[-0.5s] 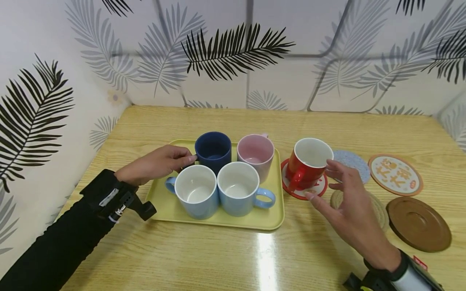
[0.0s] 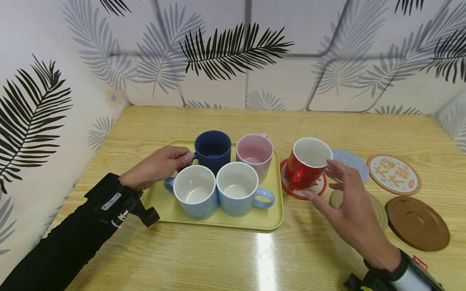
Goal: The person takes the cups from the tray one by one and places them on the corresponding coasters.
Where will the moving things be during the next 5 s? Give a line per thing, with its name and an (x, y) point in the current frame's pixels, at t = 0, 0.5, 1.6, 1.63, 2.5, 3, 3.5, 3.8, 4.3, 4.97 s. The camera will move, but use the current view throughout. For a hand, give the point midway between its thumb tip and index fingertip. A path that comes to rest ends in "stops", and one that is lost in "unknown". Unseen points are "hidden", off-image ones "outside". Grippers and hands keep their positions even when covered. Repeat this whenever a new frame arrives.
dark blue mug: (213, 150) (210, 141) (223, 134) (225, 136) (271, 167) (286, 180) (299, 189) (304, 192) (308, 193) (314, 198)
left hand: (197, 161) (192, 151) (200, 145) (202, 147) (238, 176) (249, 189) (261, 198) (267, 202) (274, 209) (279, 219)
right hand: (312, 175) (312, 174) (309, 175) (309, 175) (299, 183) (293, 190) (286, 192) (288, 193) (291, 190) (305, 191)

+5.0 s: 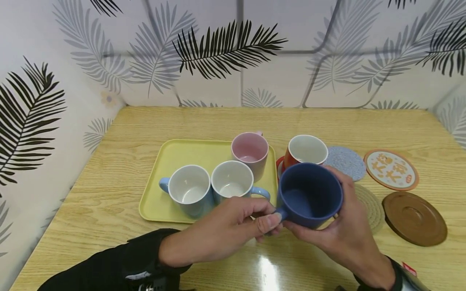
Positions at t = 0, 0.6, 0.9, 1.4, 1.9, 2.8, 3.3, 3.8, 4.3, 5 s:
dark blue mug: (309, 196) (331, 183) (339, 178) (364, 167) (374, 161) (377, 155) (372, 154) (368, 152) (366, 151) (361, 149)
left hand: (275, 218) (215, 158) (190, 147) (181, 157) (183, 161) (187, 163) stops
right hand: (301, 189) (316, 180) (324, 176) (348, 164) (360, 155) (362, 149) (359, 149) (359, 147) (357, 146) (352, 145)

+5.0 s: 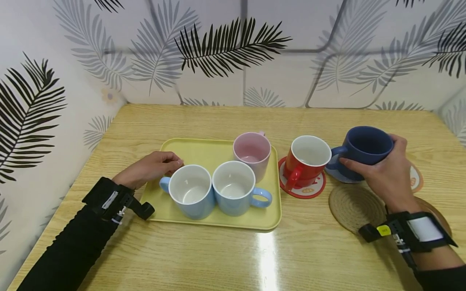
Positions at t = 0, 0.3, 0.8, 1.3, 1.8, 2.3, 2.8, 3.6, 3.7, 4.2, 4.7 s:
left hand: (188, 163) (189, 163) (189, 163) (188, 163) (189, 163) (189, 163) (192, 159) (221, 150) (224, 148) (227, 152) (197, 159)
right hand: (355, 146) (354, 146) (350, 147) (349, 146) (351, 148) (365, 152) (357, 163) (334, 177) (332, 177) (319, 183) (275, 194)

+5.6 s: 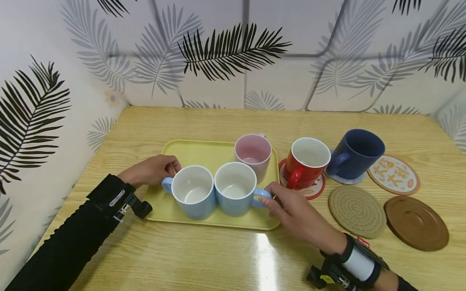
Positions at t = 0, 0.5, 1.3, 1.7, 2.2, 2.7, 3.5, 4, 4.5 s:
light blue mug: (236, 188) (237, 190) (258, 174) (281, 162) (307, 148) (337, 136) (393, 123) hidden hidden
right hand: (261, 199) (262, 203) (284, 192) (308, 182) (333, 170) (361, 161) (412, 149) unknown

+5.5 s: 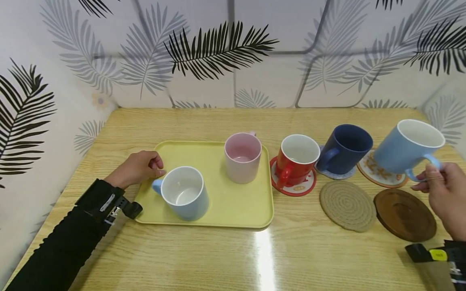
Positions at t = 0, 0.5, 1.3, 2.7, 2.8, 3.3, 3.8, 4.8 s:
light blue mug: (407, 146) (401, 149) (396, 152) stops
left hand: (170, 169) (170, 169) (170, 169) (171, 168) (172, 165) (195, 148) (231, 148) (244, 154)
right hand: (411, 166) (405, 169) (398, 171) (415, 153) (406, 153) (352, 159) (322, 170) (276, 191)

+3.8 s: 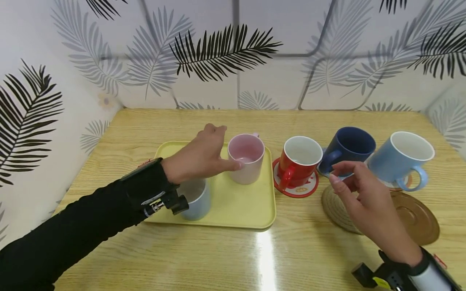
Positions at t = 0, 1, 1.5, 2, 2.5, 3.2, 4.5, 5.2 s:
pink mug: (246, 158) (246, 158) (247, 159) (247, 172) (252, 207) (269, 185) (357, 178) (373, 178)
left hand: (234, 149) (247, 155) (252, 154) (250, 167) (256, 202) (232, 158) (174, 174) (174, 174)
right hand: (325, 172) (278, 192) (278, 192) (283, 184) (277, 191) (299, 193) (384, 197) (400, 199)

